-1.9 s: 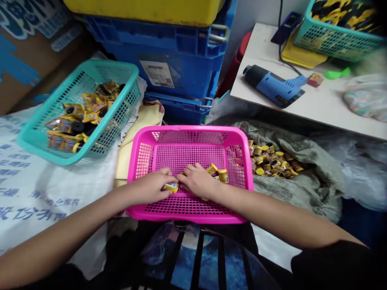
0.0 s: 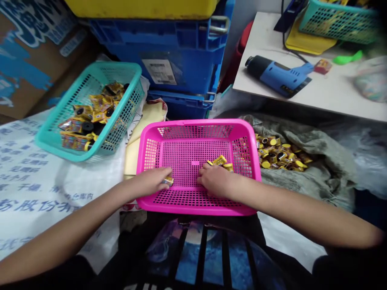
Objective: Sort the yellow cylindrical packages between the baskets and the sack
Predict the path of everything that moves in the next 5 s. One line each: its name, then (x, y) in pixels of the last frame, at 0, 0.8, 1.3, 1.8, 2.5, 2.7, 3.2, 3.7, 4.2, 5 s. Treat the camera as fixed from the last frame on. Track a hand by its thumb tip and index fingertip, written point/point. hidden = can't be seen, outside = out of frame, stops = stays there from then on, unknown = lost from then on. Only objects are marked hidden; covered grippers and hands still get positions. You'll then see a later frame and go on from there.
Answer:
yellow cylindrical package: (168, 181) (214, 168) (231, 163) (289, 149) hidden hidden hidden hidden hidden hidden
yellow cylindrical package: hidden (235, 164) (252, 160) (310, 149) hidden hidden hidden hidden hidden hidden
yellow cylindrical package: hidden hidden hidden hidden hidden (209, 187) (209, 166) (204, 167) (200, 166) (196, 166)
yellow cylindrical package: hidden hidden hidden hidden hidden hidden (238, 171) (236, 163) (234, 162) (238, 158)
left hand: (168, 187)/(171, 182) (214, 181)/(202, 164) (232, 169)/(233, 153) (294, 153)/(287, 145) (210, 188)/(215, 186) (207, 188)/(207, 184) (212, 170)/(211, 163) (209, 170)/(205, 162) (205, 174)/(196, 164) (196, 161)/(199, 156)
right hand: (204, 185)/(200, 184) (240, 173)/(244, 162) (260, 169)/(253, 155) (320, 158)/(317, 153) (229, 176)/(221, 174) (218, 175)/(216, 172) (238, 175)/(231, 161) (234, 169)/(232, 154) (234, 169)/(236, 157) (242, 161)/(245, 150)

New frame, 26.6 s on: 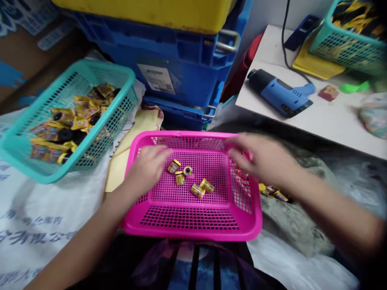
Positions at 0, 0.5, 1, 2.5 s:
yellow cylindrical package: (174, 167) (170, 186) (174, 189) hidden
pair of yellow cylindrical packages: (202, 188) (198, 197) (216, 201) hidden
left hand: (164, 160)/(169, 149) (173, 183)/(179, 178) (174, 183)/(185, 182) unknown
right hand: (232, 152)/(229, 140) (194, 207)/(193, 193) (222, 188)/(204, 191) (185, 183)/(180, 181)

